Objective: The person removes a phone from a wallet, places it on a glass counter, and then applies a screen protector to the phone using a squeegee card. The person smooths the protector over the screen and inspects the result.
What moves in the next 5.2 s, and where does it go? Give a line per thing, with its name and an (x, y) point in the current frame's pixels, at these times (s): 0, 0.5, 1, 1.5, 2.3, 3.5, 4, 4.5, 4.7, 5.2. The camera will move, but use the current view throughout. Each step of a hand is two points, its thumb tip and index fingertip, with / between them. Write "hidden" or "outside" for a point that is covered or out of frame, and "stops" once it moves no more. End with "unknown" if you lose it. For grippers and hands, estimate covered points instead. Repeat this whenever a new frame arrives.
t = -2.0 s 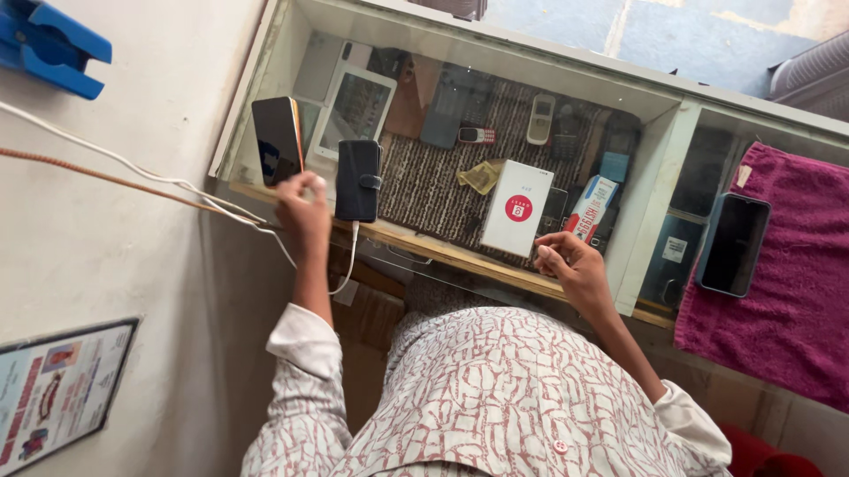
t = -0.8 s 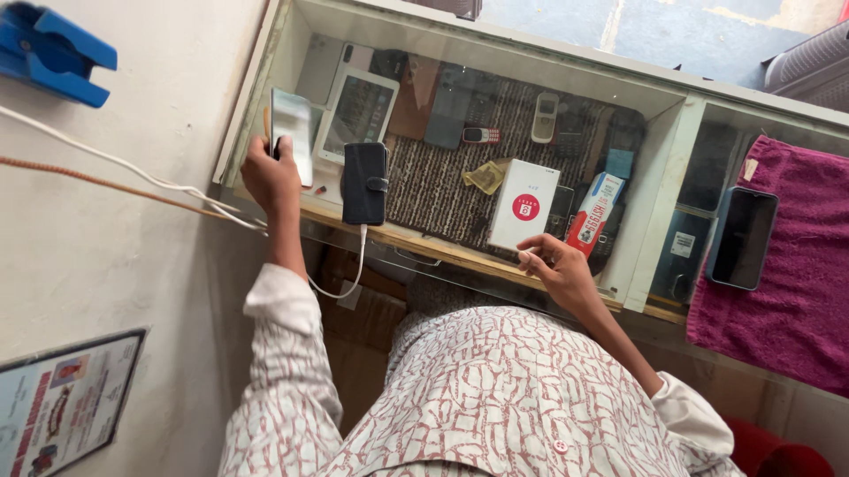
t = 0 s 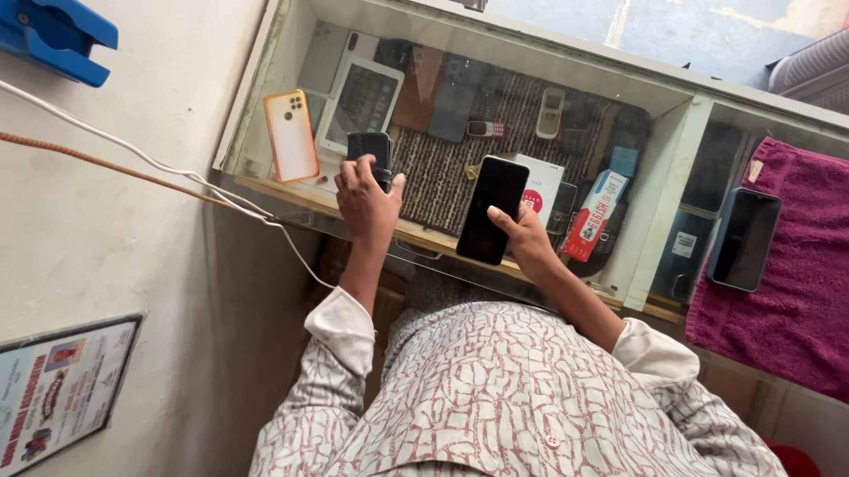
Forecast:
silver smartphone: (492, 209) (490, 213) (492, 212) (492, 212) (555, 216) outside outside outside outside outside
orange-edged phone case: (291, 135) (291, 135) (291, 135) (284, 131) (283, 113) outside outside outside stops
left hand: (400, 178)/(376, 165) (400, 189)/(401, 157) (311, 173)/(303, 149) (286, 171)/(292, 162) (294, 168)/(286, 162) (817, 341)/(835, 342) outside outside outside outside
right hand: (492, 209)/(489, 212) (488, 211)/(488, 214) (491, 212)/(488, 214) (492, 212)/(489, 214) (557, 215)/(551, 206) outside outside outside outside outside

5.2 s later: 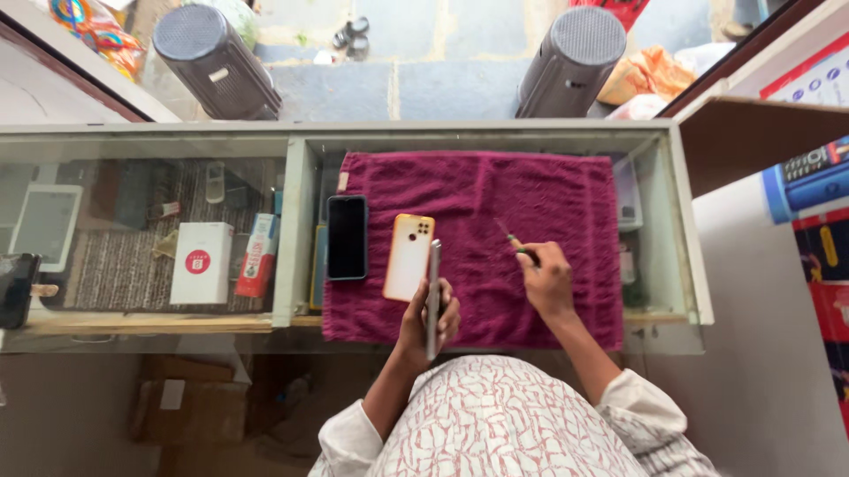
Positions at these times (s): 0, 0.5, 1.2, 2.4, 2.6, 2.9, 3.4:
silver smartphone: (434, 299) (466, 315) (447, 275) (467, 256) (473, 250) (477, 243) (483, 248)
small green screwdriver: (519, 246) (603, 249) (604, 238) stops
left hand: (421, 279)/(444, 301) (445, 295)/(498, 288) (431, 254)/(477, 248) (464, 242)/(479, 231) (468, 238)/(484, 224) (456, 227)/(493, 222) (456, 229)/(511, 216)
right hand: (521, 254)/(527, 248) (600, 252)/(613, 244) (680, 412)/(621, 372) (486, 280)/(487, 274) (495, 288)/(498, 282) (502, 307)/(509, 284) (513, 287)/(521, 272)

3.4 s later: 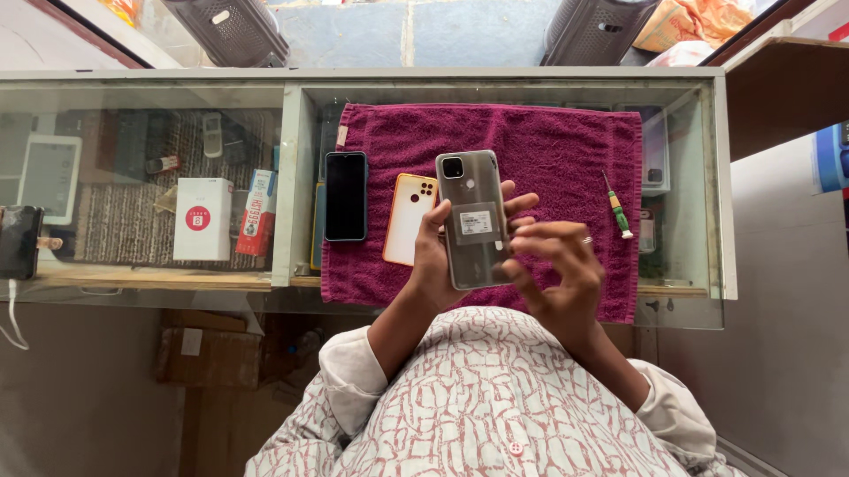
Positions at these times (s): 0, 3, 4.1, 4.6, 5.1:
silver smartphone: (475, 220) (470, 225) (448, 235) (440, 237) (446, 234)
black card with yellow logo: hidden hidden (589, 245) (546, 242) (524, 278)
left hand: (444, 199)/(509, 184) (477, 219)/(482, 204) (451, 229)/(465, 217) (442, 229)/(459, 219) (449, 227)/(465, 217)
right hand: (504, 265)/(515, 248) (600, 296)/(601, 291) (605, 244)/(624, 216) (555, 260)/(553, 258) (531, 284)/(533, 285)

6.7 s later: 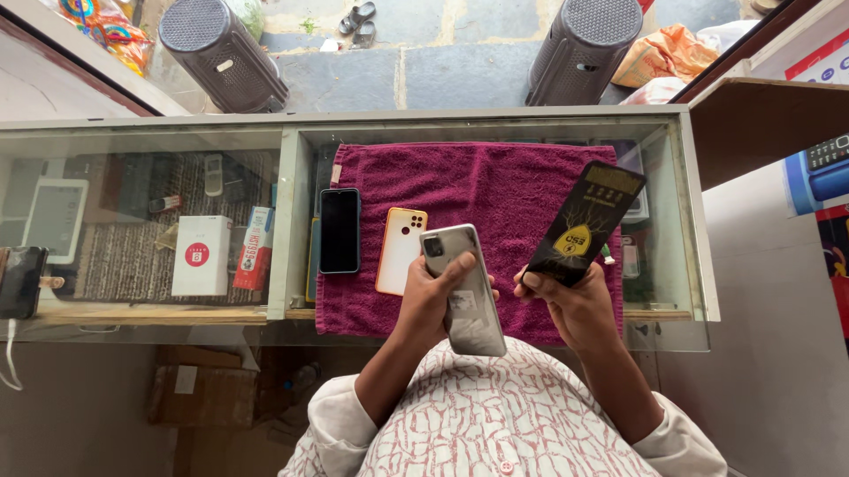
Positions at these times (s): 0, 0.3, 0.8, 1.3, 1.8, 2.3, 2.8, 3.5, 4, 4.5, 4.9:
silver smartphone: (464, 290) (471, 292) (481, 297) (484, 292) (485, 290) (484, 289) (488, 290) (491, 290) (489, 293) stops
black card with yellow logo: (584, 225) (594, 217) (603, 184) (621, 186) (621, 227) (616, 224) (610, 197) (576, 322) (574, 318) (571, 294) (585, 208)
left hand: (470, 260)/(475, 259) (461, 246)/(477, 250) (481, 260)/(495, 255) (495, 262)/(496, 256) (496, 260)/(495, 255) (497, 259)/(495, 256) (498, 256)/(499, 257) (507, 258)/(508, 250) (507, 259)/(507, 257) stops
right hand: (534, 279)/(532, 273) (538, 271)/(537, 262) (533, 249)/(537, 241) (528, 239)/(533, 236) (521, 240)/(532, 242) (516, 238)/(525, 241) (518, 235)/(524, 238) (523, 252)/(530, 236) (526, 259)/(527, 237) (525, 253)/(524, 231) (522, 241)/(528, 226)

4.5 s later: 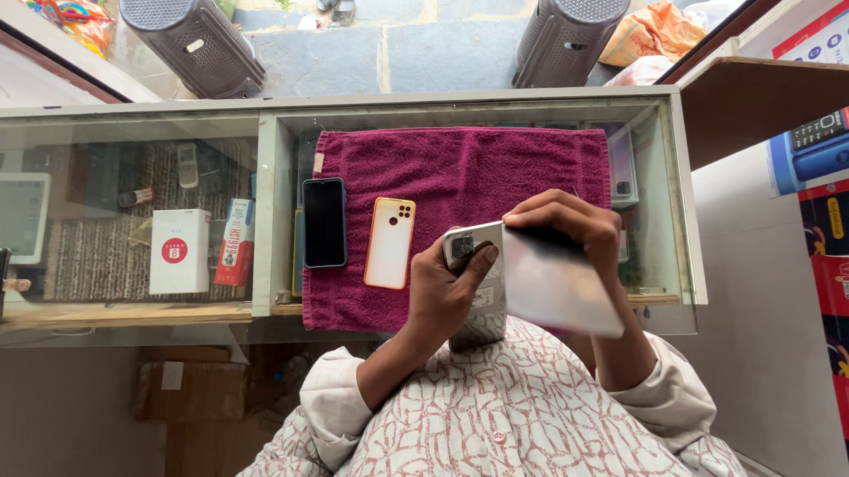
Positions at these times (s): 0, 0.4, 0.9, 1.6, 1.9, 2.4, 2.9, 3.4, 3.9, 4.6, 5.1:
silver smartphone: (476, 285) (476, 287) (475, 285) (473, 285) (477, 287) (484, 296) stops
black card with yellow logo: (560, 281) (573, 193) (583, 161) (553, 161) (554, 172) (553, 167) (555, 181) (540, 171) (541, 175) (551, 184) (551, 180)
left hand: (494, 252)/(491, 253) (494, 252)/(494, 247) (490, 247)/(488, 249) (481, 241)/(462, 221) (495, 251)/(477, 220) (502, 261)/(487, 231) (504, 262)/(492, 240) (506, 268)/(495, 243) (502, 268)/(486, 238) (500, 263)/(485, 237) (500, 260)/(488, 238)
right hand: (513, 241)/(511, 217) (509, 229)/(515, 213) (513, 224)/(518, 210) (504, 223)/(504, 214) (500, 228)/(503, 218) (508, 232)/(507, 226) (504, 241)/(504, 230) stops

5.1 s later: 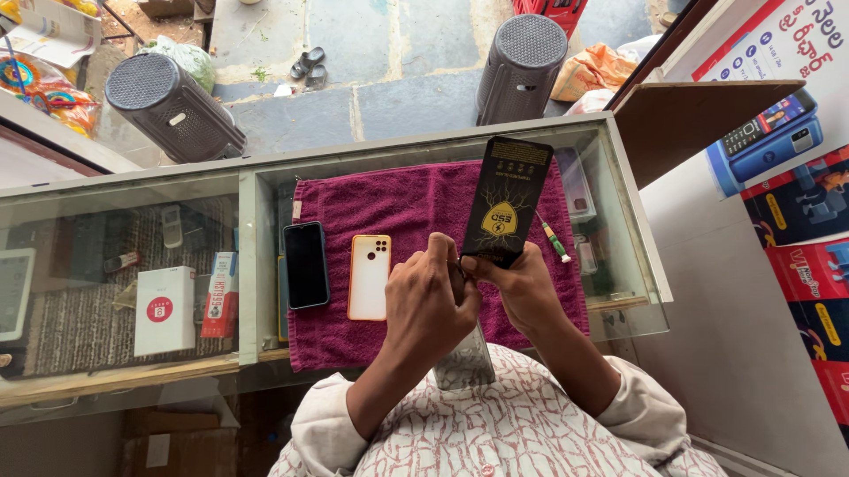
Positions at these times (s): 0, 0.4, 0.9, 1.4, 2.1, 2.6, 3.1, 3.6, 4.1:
black card with yellow logo: (505, 203) (504, 208) (502, 209) (502, 207) (512, 209) (512, 207) (514, 209) (518, 218) (520, 226)
left hand: (467, 282)/(452, 261) (466, 284)/(451, 265) (464, 285)/(446, 264) (470, 288)/(449, 266) (468, 286)/(445, 262) (467, 295)/(445, 267) (448, 286)/(443, 262) (444, 273)/(443, 260) (454, 265)/(440, 262)
right hand: (471, 264)/(470, 258) (469, 268)/(468, 262) (470, 269)/(469, 265) (467, 270)/(467, 268) (476, 266)/(474, 260) (473, 271)/(474, 259) (477, 274)/(477, 263) (476, 280)/(477, 269) (476, 286)/(476, 275)

